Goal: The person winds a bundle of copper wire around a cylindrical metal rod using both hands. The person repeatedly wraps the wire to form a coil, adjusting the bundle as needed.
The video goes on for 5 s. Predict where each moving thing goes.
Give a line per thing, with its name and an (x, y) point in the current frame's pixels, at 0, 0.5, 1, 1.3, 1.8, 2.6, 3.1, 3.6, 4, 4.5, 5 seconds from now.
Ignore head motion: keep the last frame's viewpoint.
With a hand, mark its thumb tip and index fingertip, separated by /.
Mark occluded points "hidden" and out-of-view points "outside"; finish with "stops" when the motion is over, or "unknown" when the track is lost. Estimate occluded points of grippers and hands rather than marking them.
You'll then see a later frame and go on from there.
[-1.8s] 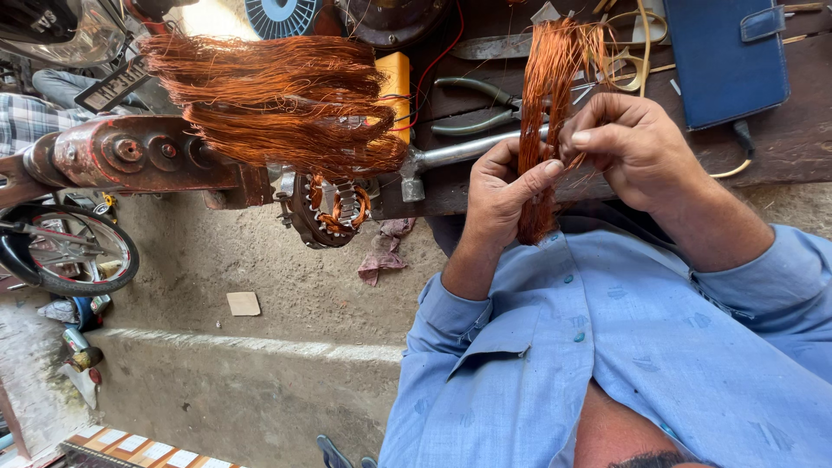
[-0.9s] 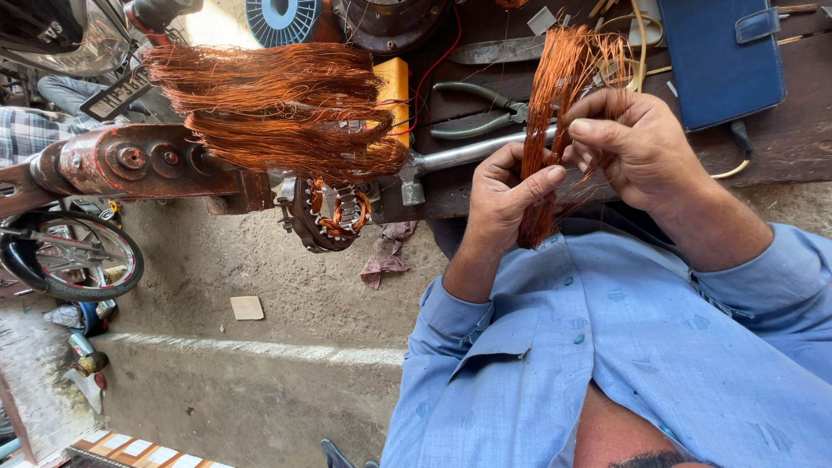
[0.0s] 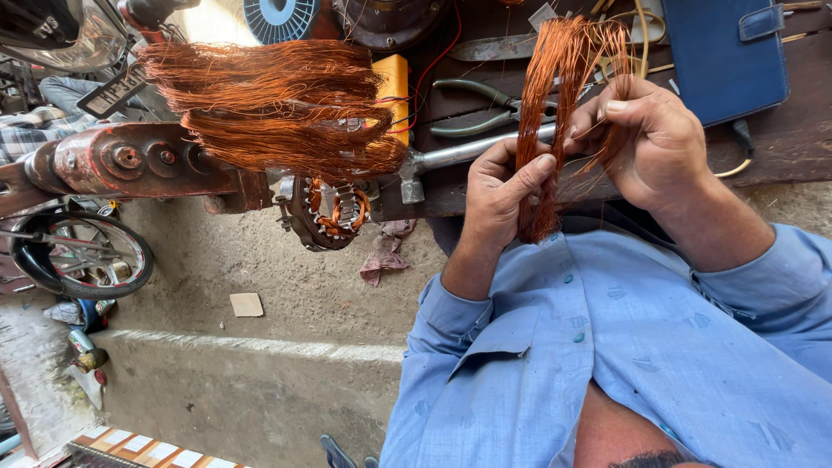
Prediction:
copper wire coil: (546, 120) (543, 114) (546, 120) (540, 119) (539, 117) (539, 116) (535, 121) (528, 121) (535, 121) stops
left hand: (545, 162)/(544, 150) (544, 162)/(538, 149) (557, 173)/(541, 148) (542, 165)/(529, 146) (532, 158)/(520, 145) (531, 157)/(527, 144) (543, 165)/(533, 140) (539, 162)/(528, 140) (544, 161)/(532, 140) (538, 151)/(532, 133) (540, 153)/(536, 135)
right hand: (618, 101)/(607, 115) (614, 90)/(602, 108) (570, 148)/(566, 141) (578, 145)/(574, 142) (580, 138)/(576, 136) (601, 109)/(590, 110) (571, 140)/(565, 133) (586, 126)/(579, 122) (567, 133)/(565, 131) (572, 137)/(563, 127) (570, 114)/(566, 113)

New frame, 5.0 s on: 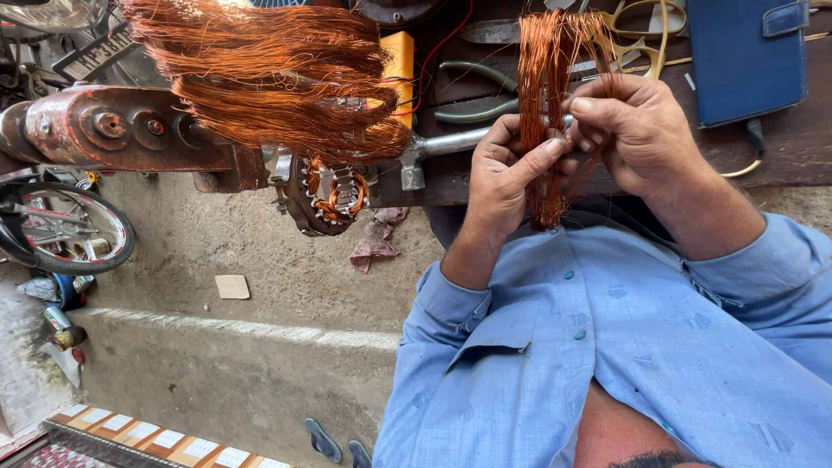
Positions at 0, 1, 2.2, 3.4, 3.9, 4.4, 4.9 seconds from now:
copper wire coil: (546, 109) (546, 102) (544, 104) (550, 112) (560, 113) stops
left hand: (549, 142)/(545, 123) (539, 135)/(530, 114) (541, 141)/(528, 118) (547, 145)/(547, 121) (556, 148)/(559, 142) (555, 148)/(555, 144) (533, 136)/(539, 136)
right hand: (582, 103)/(578, 101) (601, 84)/(595, 94) (575, 139)/(570, 126) (596, 100)/(590, 96) (603, 82)/(594, 99) (603, 88)/(599, 95) (604, 101)/(600, 106)

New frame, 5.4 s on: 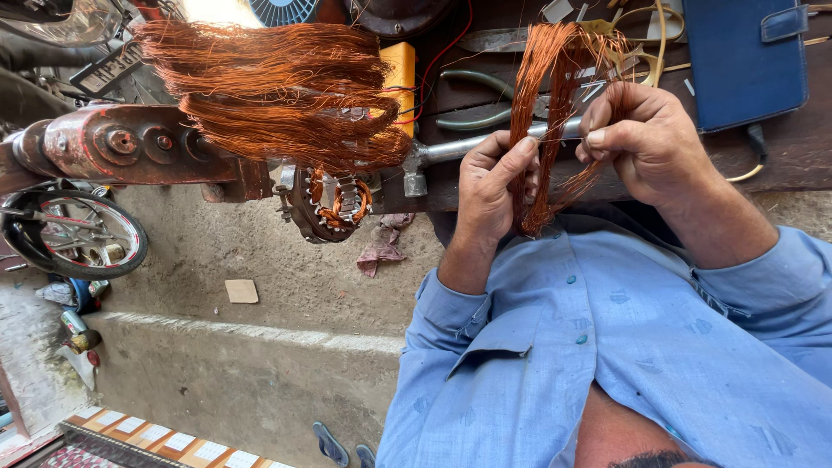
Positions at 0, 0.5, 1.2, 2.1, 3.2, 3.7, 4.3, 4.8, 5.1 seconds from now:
left hand: (524, 144)/(531, 144) (529, 149)/(535, 146) (526, 146)/(532, 145) (542, 150)/(549, 142) (545, 158)/(544, 133) (559, 163)/(554, 130) (548, 155)/(542, 122) (550, 156)/(541, 123) (554, 160)/(540, 123)
right hand: (592, 133)/(599, 131) (589, 104)/(589, 104) (586, 115)/(574, 112) (592, 111)/(587, 115) (594, 110)/(587, 110) (580, 117)/(578, 113) (593, 111)/(594, 102) (577, 136)/(577, 126) (569, 137)/(564, 128)

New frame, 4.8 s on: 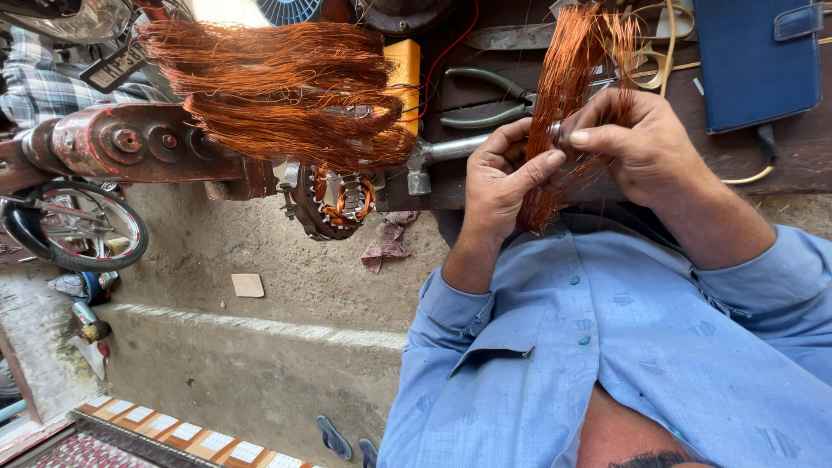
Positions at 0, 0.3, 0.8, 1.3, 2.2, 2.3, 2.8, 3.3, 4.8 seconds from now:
left hand: (554, 157)/(545, 123) (557, 161)/(544, 123) (550, 161)/(554, 149) (550, 159)/(554, 151) (551, 162)/(555, 155) (547, 157)/(552, 152) (552, 162)/(558, 155) (548, 156)/(555, 155) (535, 164)/(544, 166)
right hand: (581, 136)/(582, 126) (573, 138)/(568, 128) (586, 127)/(582, 121) (583, 127)/(580, 113) (591, 109)/(592, 105) (596, 108)/(596, 106) (591, 104)/(591, 98) (617, 104)/(611, 102) (586, 130)/(586, 130)

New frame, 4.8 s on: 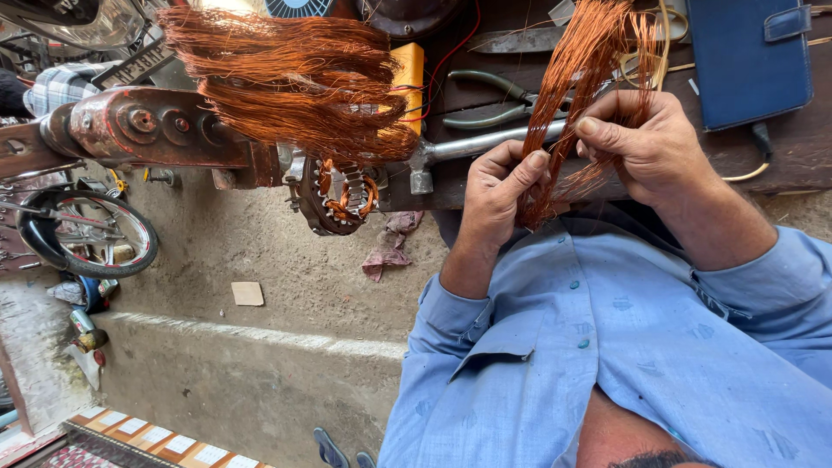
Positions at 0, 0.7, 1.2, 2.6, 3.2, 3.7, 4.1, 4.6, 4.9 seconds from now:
right hand: (586, 124)/(586, 125) (587, 143)/(594, 139) (599, 135)/(592, 102) (583, 140)/(576, 134) (579, 141)/(572, 134) (592, 143)/(590, 135) (586, 127)/(582, 121) (590, 130)/(588, 128) (589, 124)/(583, 122)

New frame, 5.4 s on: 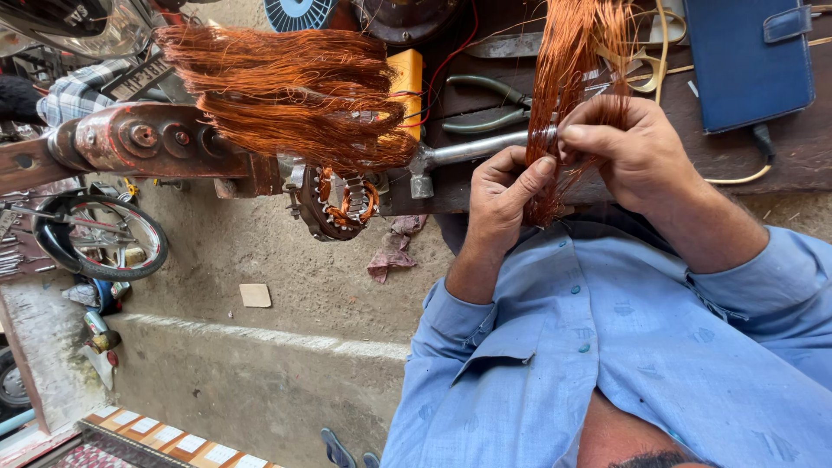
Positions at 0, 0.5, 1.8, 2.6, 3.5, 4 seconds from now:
left hand: (541, 166)/(549, 159) (543, 165)/(547, 156) (551, 175)/(541, 158) (557, 174)/(547, 160) (545, 164)/(547, 159) (545, 161)/(546, 157)
right hand: (577, 129)/(573, 129) (601, 119)/(583, 123) (579, 140)/(579, 123) (582, 132)/(576, 123) (570, 143)/(567, 140) (576, 143)/(573, 131)

